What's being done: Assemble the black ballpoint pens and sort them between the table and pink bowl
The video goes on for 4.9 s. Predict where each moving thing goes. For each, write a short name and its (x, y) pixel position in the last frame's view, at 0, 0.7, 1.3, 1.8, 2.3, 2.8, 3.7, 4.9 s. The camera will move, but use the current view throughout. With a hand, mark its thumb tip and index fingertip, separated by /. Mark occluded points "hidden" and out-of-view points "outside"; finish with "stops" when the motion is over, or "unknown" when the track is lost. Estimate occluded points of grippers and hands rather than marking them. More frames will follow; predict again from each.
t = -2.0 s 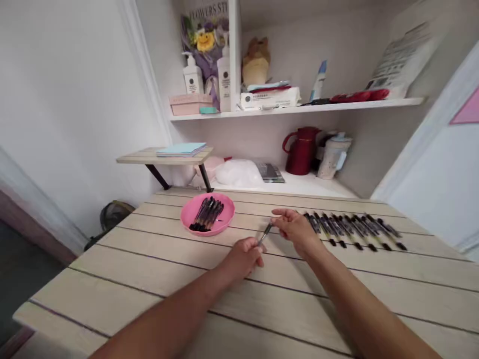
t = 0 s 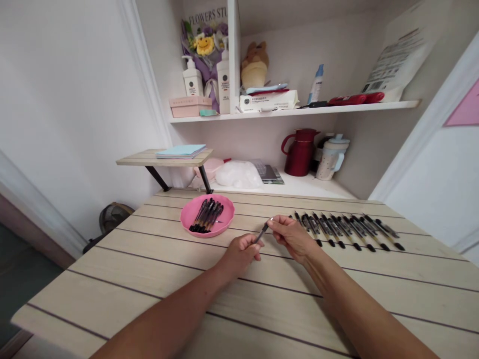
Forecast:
clear and black pen cap: hidden hidden hidden (277, 231) (276, 215) (283, 210) (267, 219) (267, 225)
right hand: (269, 222)/(272, 225) (269, 221)/(274, 228) (288, 233)/(280, 230) (279, 236)/(274, 225) (278, 222)/(279, 214) (279, 211)/(281, 207) (266, 219)/(263, 219) (274, 219)/(267, 216)

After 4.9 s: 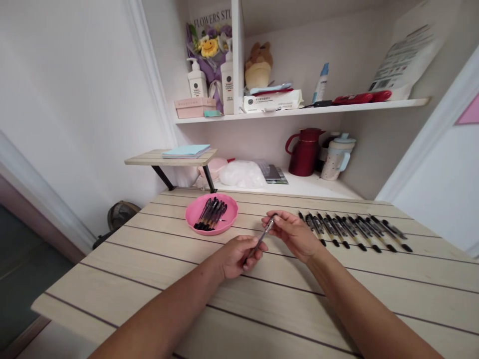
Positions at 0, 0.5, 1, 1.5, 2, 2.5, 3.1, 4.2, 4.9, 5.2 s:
black ballpoint pen: (263, 236) (261, 233) (258, 222) hidden hidden hidden hidden hidden hidden hidden
black ballpoint pen: (305, 225) (305, 225) (305, 225) (305, 225) (307, 224) (268, 230) (276, 233) (302, 245) stops
clear and black pen cap: (270, 223) (266, 226) (264, 216) hidden hidden hidden hidden hidden hidden hidden
left hand: (260, 239)/(266, 251) (261, 245)/(258, 249) (252, 235)/(248, 238) (228, 213)/(223, 209) (294, 250)/(292, 252) (278, 236)/(278, 236) (280, 241)/(283, 242) (299, 258)/(303, 263) (297, 262)/(304, 264) (300, 259)/(304, 262)
right hand: (277, 217)/(270, 214) (267, 220)/(266, 221) (273, 211)/(270, 214) (311, 225)/(311, 232) (308, 236)/(312, 240) (283, 244)/(286, 259) (310, 226)/(313, 230) (314, 224)/(308, 231) (309, 232)/(312, 239) (313, 232)/(306, 230)

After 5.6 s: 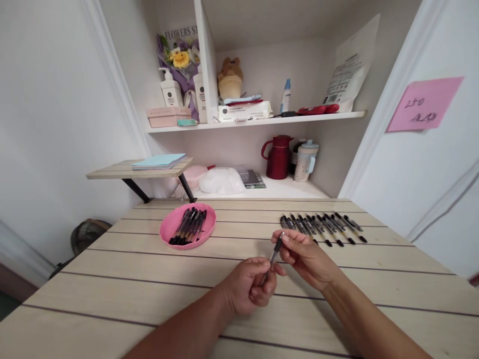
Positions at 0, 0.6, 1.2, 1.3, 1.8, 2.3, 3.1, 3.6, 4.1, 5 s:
black ballpoint pen: (273, 257) (272, 251) (273, 253) (273, 252) (272, 253) (273, 251) (257, 240) (257, 240) (271, 250) (270, 251)
clear and black pen cap: hidden hidden hidden hidden hidden hidden hidden (272, 225) (291, 220) (275, 237)
left hand: (271, 264)/(285, 276) (271, 262)/(278, 268) (273, 262)/(279, 269) (273, 262)/(279, 269) (273, 262)/(279, 270) (272, 261)/(279, 268) (260, 250)/(265, 255) (259, 250)/(265, 255) (271, 261)/(276, 269) (270, 262)/(277, 267)
right hand: (283, 239)/(275, 236) (280, 238)/(275, 238) (281, 237)/(280, 239) (282, 238)/(276, 235) (282, 237)/(282, 241) (282, 237)/(280, 237) (292, 212)/(292, 216) (278, 229)/(274, 226) (291, 221)/(288, 218) (274, 238)/(273, 231)

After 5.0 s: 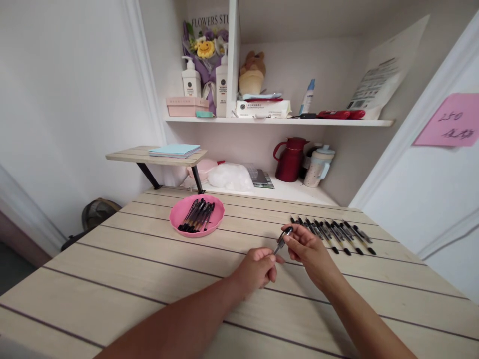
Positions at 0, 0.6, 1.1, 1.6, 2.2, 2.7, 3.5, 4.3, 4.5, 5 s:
black ballpoint pen: (278, 248) (270, 230) (202, 209) hidden hidden hidden hidden hidden hidden hidden
black ballpoint pen: (297, 232) (297, 232) (297, 232) (297, 232) (270, 235) (263, 243) (283, 254) (286, 257) stops
clear and black pen cap: (285, 235) (274, 219) hidden hidden hidden hidden hidden hidden hidden hidden
left hand: (278, 258)/(284, 265) (266, 242)/(272, 241) (202, 217)/(202, 222) (245, 231)/(246, 232) (270, 242)/(270, 246) (265, 244)/(269, 248) (284, 264)/(289, 268) stops
right hand: (284, 236)/(283, 230) (292, 234)/(282, 231) (271, 247)/(274, 260) (271, 247)/(270, 254) (278, 246)/(280, 258) (308, 231)/(308, 237) (301, 222)/(296, 222) (295, 229)/(293, 236) (296, 231)/(290, 233) (297, 233)/(292, 235)

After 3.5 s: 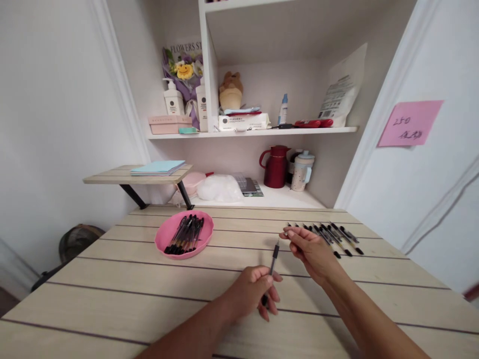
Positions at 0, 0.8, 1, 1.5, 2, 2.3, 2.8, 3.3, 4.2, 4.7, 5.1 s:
right hand: (288, 232)/(284, 232) (282, 240)/(282, 248) (283, 243)/(278, 244) (284, 245)/(280, 247) (283, 248)/(281, 250) (283, 249)/(282, 251) (283, 248)/(281, 249) (284, 248)/(280, 247) (306, 223)/(305, 228) (286, 239)/(282, 234) (285, 245)/(289, 250)

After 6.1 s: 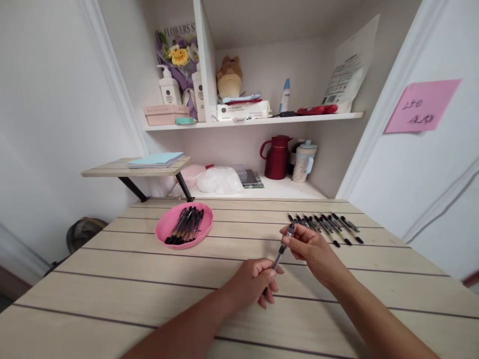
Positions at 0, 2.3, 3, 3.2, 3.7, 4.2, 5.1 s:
black ballpoint pen: (278, 259) (188, 216) hidden hidden hidden hidden hidden
black ballpoint pen: (295, 229) (295, 229) (295, 229) (297, 228) (253, 242) (251, 248) (264, 261)
left hand: (277, 274)/(284, 277) (194, 228)/(194, 227) (245, 256)/(249, 255) (247, 258)/(251, 259) (257, 247)/(260, 251) (257, 248)/(258, 254) (268, 264)/(274, 269)
right hand: (283, 239)/(282, 233) (267, 254)/(270, 266) (292, 240)/(295, 244) (303, 240)/(309, 245) (267, 253)/(270, 266) (303, 231)/(308, 234) (298, 232)/(299, 236)

